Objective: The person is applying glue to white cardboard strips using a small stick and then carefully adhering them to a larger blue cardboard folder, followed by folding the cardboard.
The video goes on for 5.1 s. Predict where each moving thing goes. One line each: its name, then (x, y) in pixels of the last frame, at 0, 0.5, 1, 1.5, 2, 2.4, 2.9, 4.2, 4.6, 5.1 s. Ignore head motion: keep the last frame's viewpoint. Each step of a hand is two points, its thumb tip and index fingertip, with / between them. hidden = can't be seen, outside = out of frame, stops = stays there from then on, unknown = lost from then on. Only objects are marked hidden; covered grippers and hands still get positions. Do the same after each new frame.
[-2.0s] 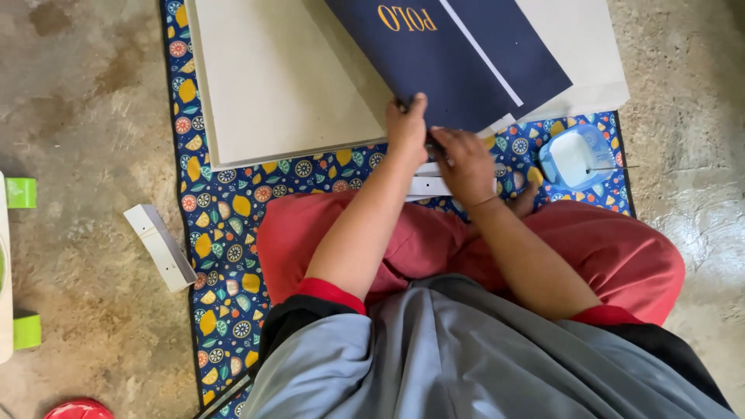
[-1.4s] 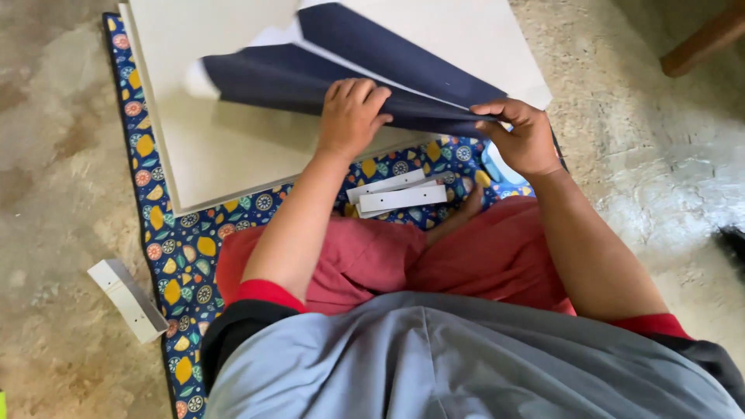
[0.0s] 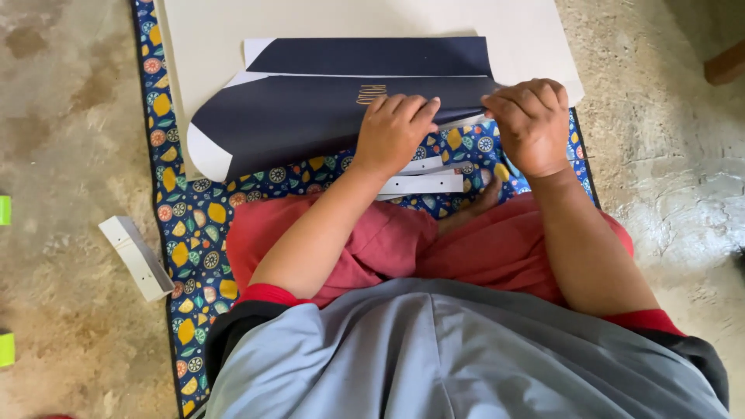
navy blue POLO cardboard folder: (349, 107) (351, 104) (384, 115) (405, 108) (403, 109) (408, 107) (427, 103) (353, 88) (289, 89) (242, 87)
left hand: (436, 124)/(435, 100) (440, 123)/(440, 120) (422, 135)/(415, 123) (336, 139)/(324, 128) (332, 142)/(321, 137) (306, 143)/(297, 138) (364, 142)/(356, 128) (263, 109)/(262, 101) (262, 183)/(238, 185) (175, 205)/(176, 206)
right hand: (488, 106)/(484, 99) (447, 123)/(456, 112) (500, 121)/(500, 122) (534, 113)/(530, 115) (466, 121)/(472, 124) (517, 116)/(510, 122) (485, 122)/(491, 130) (418, 215)/(424, 213) (295, 188)/(286, 175) (374, 139)/(383, 124)

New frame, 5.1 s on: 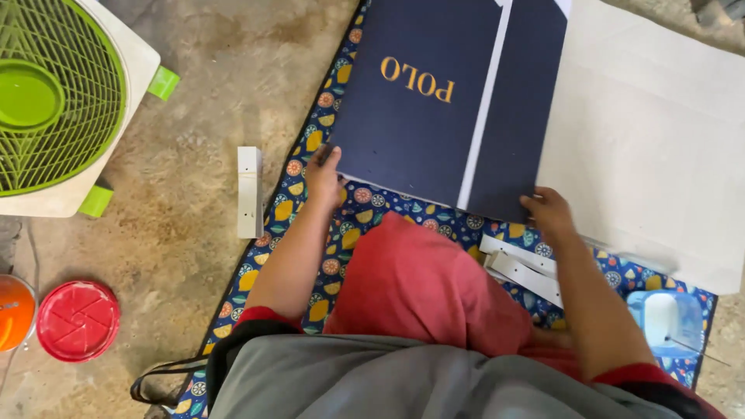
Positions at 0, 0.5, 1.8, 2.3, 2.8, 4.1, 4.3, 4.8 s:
navy blue POLO cardboard folder: (448, 93) (369, 47) (282, 33) (262, 38) (277, 42) stops
small thin glue stick: (696, 350) (696, 350) (696, 350) (696, 350) (696, 350) (696, 350) (680, 312) (690, 302)
left hand: (343, 150)/(335, 150) (257, 77)/(224, 83) (266, 128)/(242, 113) (280, 120)/(259, 97) (407, 140)/(416, 116) (563, 258)/(552, 244) (557, 250)/(556, 244) (642, 214)/(635, 204)
right hand: (527, 199)/(537, 191) (424, 156)/(435, 145) (372, 141)/(378, 131) (401, 163)/(399, 149) (466, 188)/(461, 172) (707, 319)/(727, 312) (703, 313)/(705, 313) (701, 304)/(701, 298)

